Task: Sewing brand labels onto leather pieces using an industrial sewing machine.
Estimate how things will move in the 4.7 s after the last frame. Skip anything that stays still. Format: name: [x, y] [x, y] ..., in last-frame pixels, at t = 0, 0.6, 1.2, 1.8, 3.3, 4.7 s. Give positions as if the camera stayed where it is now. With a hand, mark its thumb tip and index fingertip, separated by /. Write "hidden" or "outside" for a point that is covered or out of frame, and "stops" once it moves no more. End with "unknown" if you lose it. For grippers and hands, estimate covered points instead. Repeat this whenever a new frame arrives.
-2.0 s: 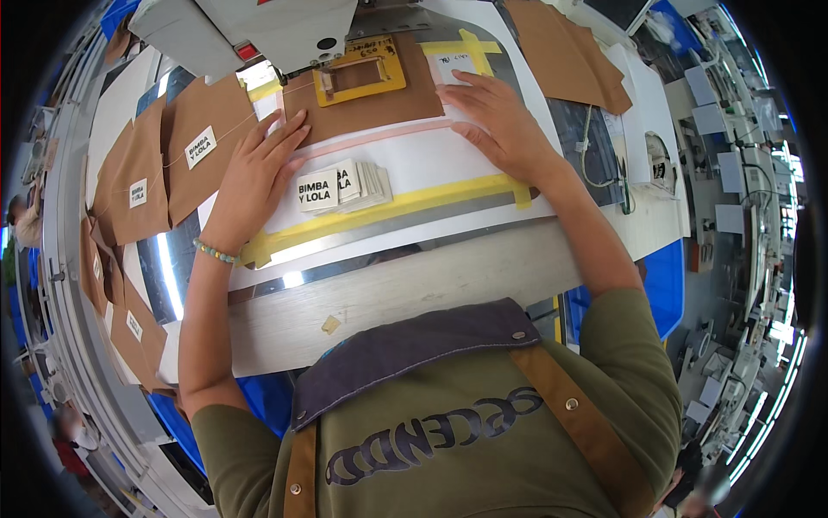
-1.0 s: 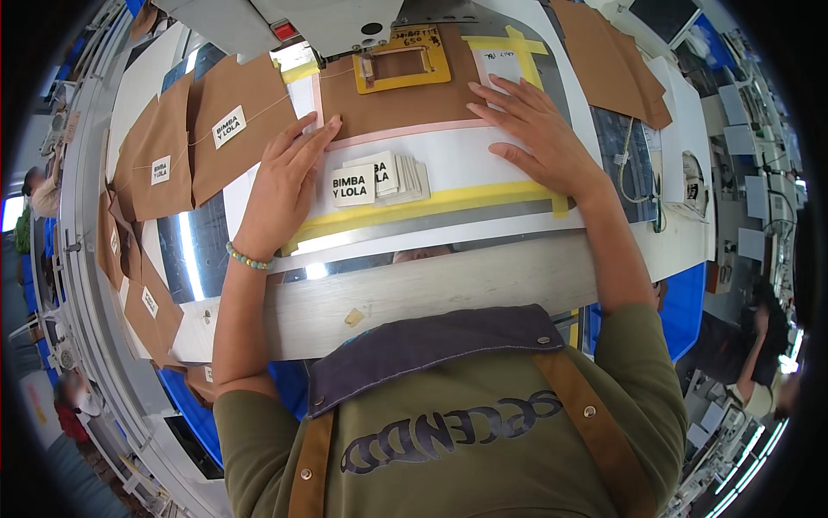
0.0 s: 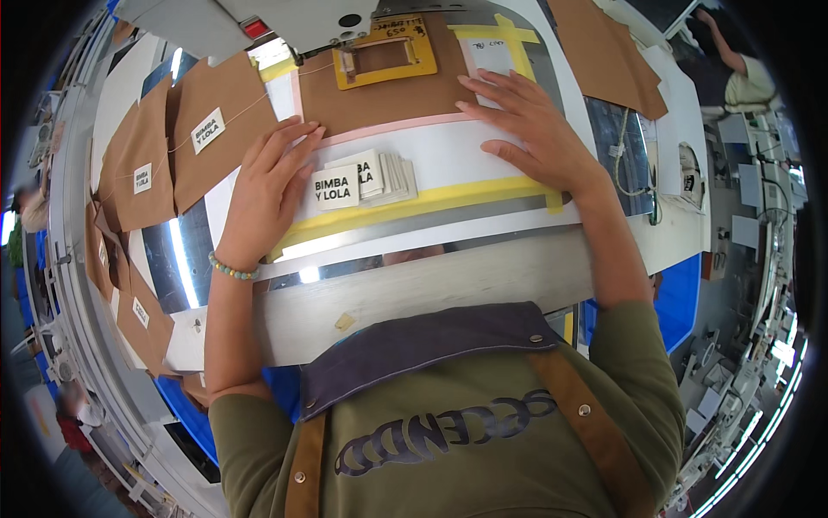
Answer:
brown leather piece: [382, 80] [384, 80] [384, 80] [384, 80] [384, 80] [381, 58]
white BIMBA Y LOLA label: [335, 188] [335, 188] [334, 189] [362, 146] [375, 65] [371, 48]
left hand: [296, 170]/[322, 132] [294, 172]/[317, 137] [331, 217]/[321, 184] [352, 171]/[342, 147] [343, 117]/[351, 80] [309, 123]/[316, 87]
right hand: [486, 145]/[463, 107] [482, 142]/[464, 106] [377, 213]/[371, 178] [384, 175]/[385, 134] [394, 88]/[374, 73] [379, 80]/[365, 60]

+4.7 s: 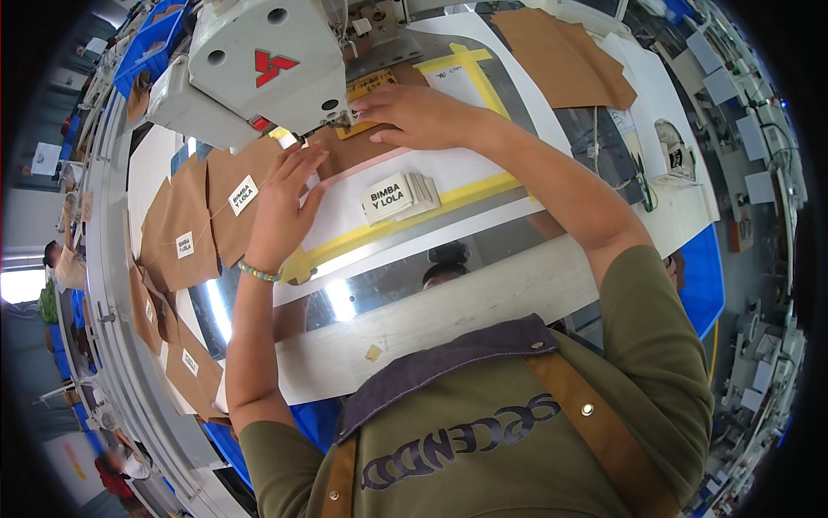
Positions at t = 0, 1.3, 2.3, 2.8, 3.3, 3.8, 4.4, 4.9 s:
brown leather piece: [369, 123] [344, 155] [347, 135] [347, 136] [372, 143] [348, 161] [272, 200] [272, 200]
brown leather piece with label: [180, 236] [180, 236] [180, 236] [180, 236] [180, 236] [180, 236] [166, 212] [181, 318]
white BIMBA Y LOLA label: [362, 113] [343, 137] [336, 132] [332, 129] [332, 129] [351, 141] [273, 201] [273, 201]
left hand: [324, 186]/[324, 155] [344, 170]/[344, 148] [332, 160]/[330, 137] [306, 175]/[298, 145] [336, 177]/[326, 156] [318, 187]/[309, 185] [184, 220]/[179, 208] [195, 327]/[196, 350]
right hand: [375, 140]/[361, 124] [459, 75]/[452, 64] [453, 84]/[447, 72] [412, 130]/[398, 116] [439, 154]/[438, 140] [431, 155]/[430, 142] [471, 146]/[458, 132] [468, 149]/[448, 133]

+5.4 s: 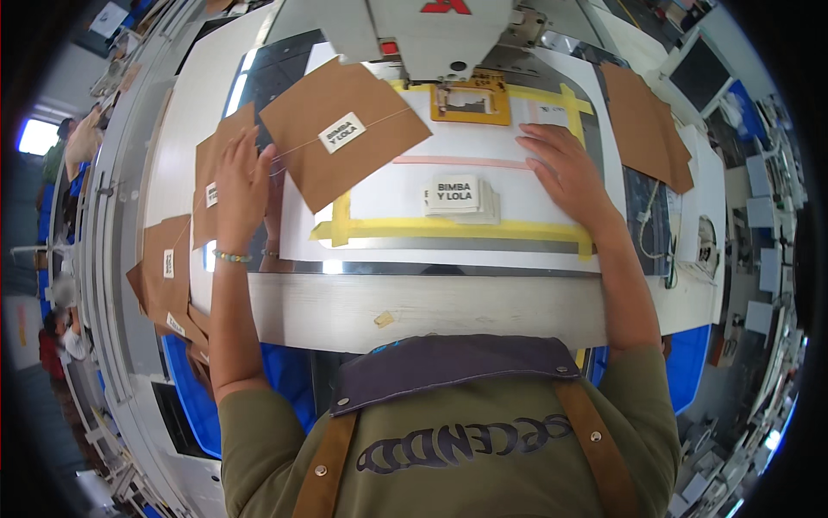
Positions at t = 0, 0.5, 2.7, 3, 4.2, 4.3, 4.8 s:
brown leather piece: [343, 132] [322, 115] stops
brown leather piece: hidden hidden [642, 126] [642, 114] [610, 113] [582, 111] [495, 116]
white BIMBA Y LOLA label: [342, 132] [312, 117] stops
left hand: [268, 151]/[251, 134] [303, 126]/[304, 87] [460, 218]/[471, 164] [436, 171]/[441, 138] [441, 161]/[460, 138] [447, 159]/[470, 139] [435, 164]/[447, 134]
right hand: [534, 163]/[526, 142] [617, 154]/[616, 138] [637, 164]/[635, 152] [641, 144]/[640, 136] [576, 131]/[572, 122] [547, 149]/[538, 139] [462, 169]/[460, 149]

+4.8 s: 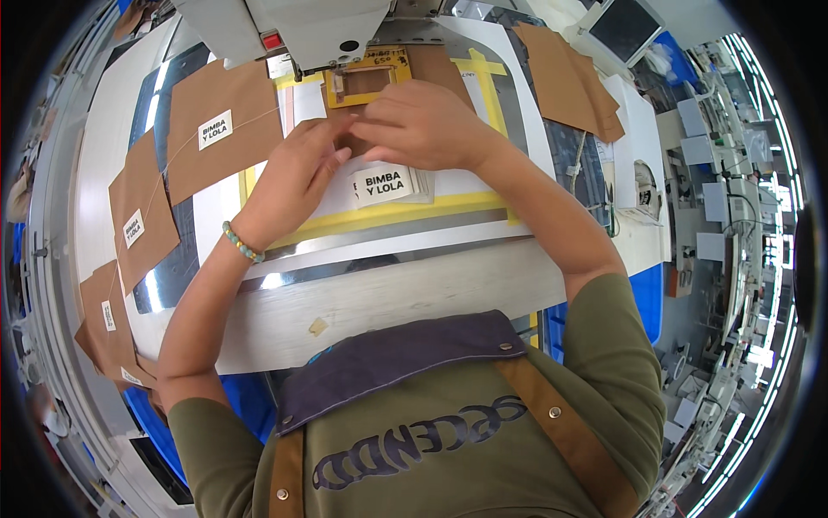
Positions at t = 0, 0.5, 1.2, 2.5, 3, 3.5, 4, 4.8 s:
brown leather piece: [399, 93] [366, 104] stops
left hand: [341, 155]/[350, 121] [304, 186]/[308, 136] [306, 194]/[304, 142] [308, 193]/[309, 140] [304, 185]/[296, 128] [301, 193]/[305, 147] [334, 208]/[344, 157] [334, 212]/[349, 164]
right hand: [370, 154]/[365, 134] [458, 148]/[444, 118] [447, 163]/[431, 119] [446, 172]/[428, 130] [453, 168]/[442, 108] [450, 171]/[434, 127] [397, 206]/[393, 178] [395, 203]/[396, 183]

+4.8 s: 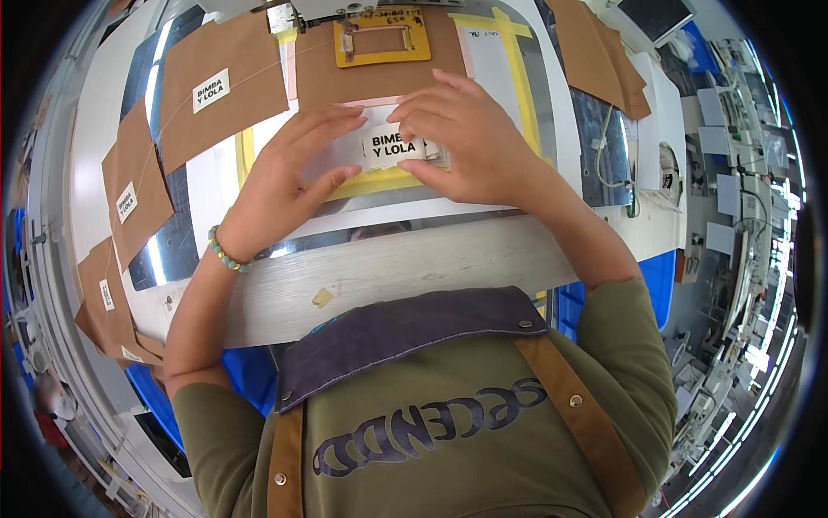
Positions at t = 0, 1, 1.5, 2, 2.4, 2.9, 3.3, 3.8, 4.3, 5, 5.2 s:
brown leather piece: [380, 62] [380, 62] [380, 62] [380, 62] [380, 62] [380, 62] [380, 62] [380, 62] [381, 41] [379, 43] [360, 55]
white BIMBA Y LOLA label: [393, 144] [390, 131] [375, 39] [375, 42] [379, 41] [375, 43] [374, 41] [376, 41] [376, 25] [371, 27] [345, 39]
left hand: [343, 173]/[362, 121] [362, 157]/[367, 123] [344, 104]/[352, 52] [357, 105]/[357, 51] [356, 96]/[357, 46] [343, 89]/[347, 52] [327, 104]/[332, 70] [317, 100]/[326, 69] [305, 90]/[314, 59] [324, 83]/[331, 43] [331, 82]/[337, 49]
right hand: [411, 165]/[413, 143] [402, 154]/[408, 127] [393, 43]/[396, 41] [412, 79]/[407, 52] [409, 81]/[405, 50] [380, 76]/[370, 54] [376, 75]/[367, 54] [375, 75]/[369, 57] [371, 60]/[363, 40] [481, 19]/[477, 8] [483, 21]/[475, 13]

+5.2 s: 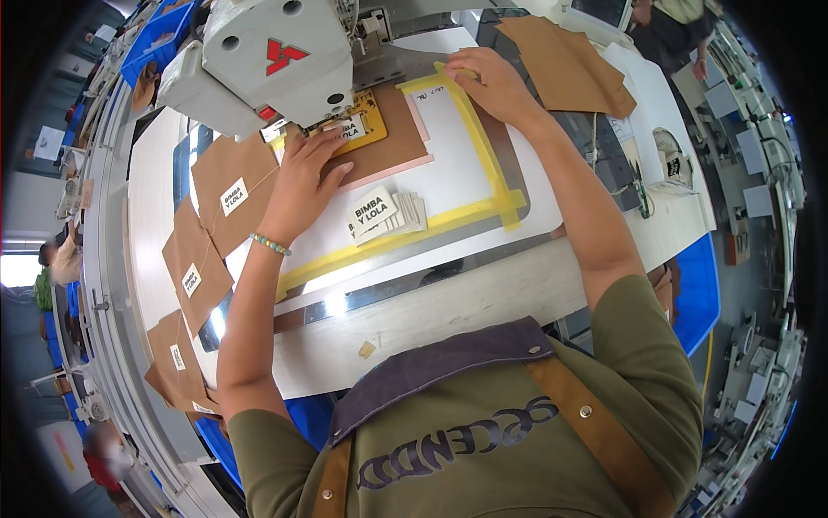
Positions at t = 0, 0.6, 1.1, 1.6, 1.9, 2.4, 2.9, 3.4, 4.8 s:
brown leather piece: [235, 194] [235, 194] [235, 194] [235, 194] [235, 194] [235, 194] [194, 260] [186, 223] [186, 223]
brown leather piece: [360, 140] [354, 147] [353, 138] [345, 136] [347, 132] [364, 140] [254, 168] [253, 183] [253, 183]
brown leather piece: [564, 67] [564, 67] [564, 67] [564, 67] [564, 67] [564, 67] [564, 67] [560, 70] [431, 104]
white BIMBA Y LOLA label: [234, 197] [234, 197] [234, 197] [234, 197] [234, 197] [234, 197] [192, 281] [180, 238] [180, 238]
white BIMBA Y LOLA label: [344, 128] [339, 135] [338, 126] [336, 122] [336, 122] [362, 127] [251, 180] stops
left hand: [343, 168]/[341, 138] [343, 168]/[349, 142] [342, 157]/[348, 131] [314, 165]/[311, 134] [294, 184]/[290, 147] [314, 170]/[320, 154] [225, 221]/[227, 214] [314, 233]/[316, 197] [338, 212]/[353, 179]
right hand: [454, 76]/[446, 69] [455, 80]/[448, 73] [451, 83]/[447, 78] [436, 89]/[432, 81] [409, 140]/[402, 120] [430, 150]/[434, 141] [478, 159]/[484, 150] [557, 104]/[554, 98] [426, 153]/[413, 154]

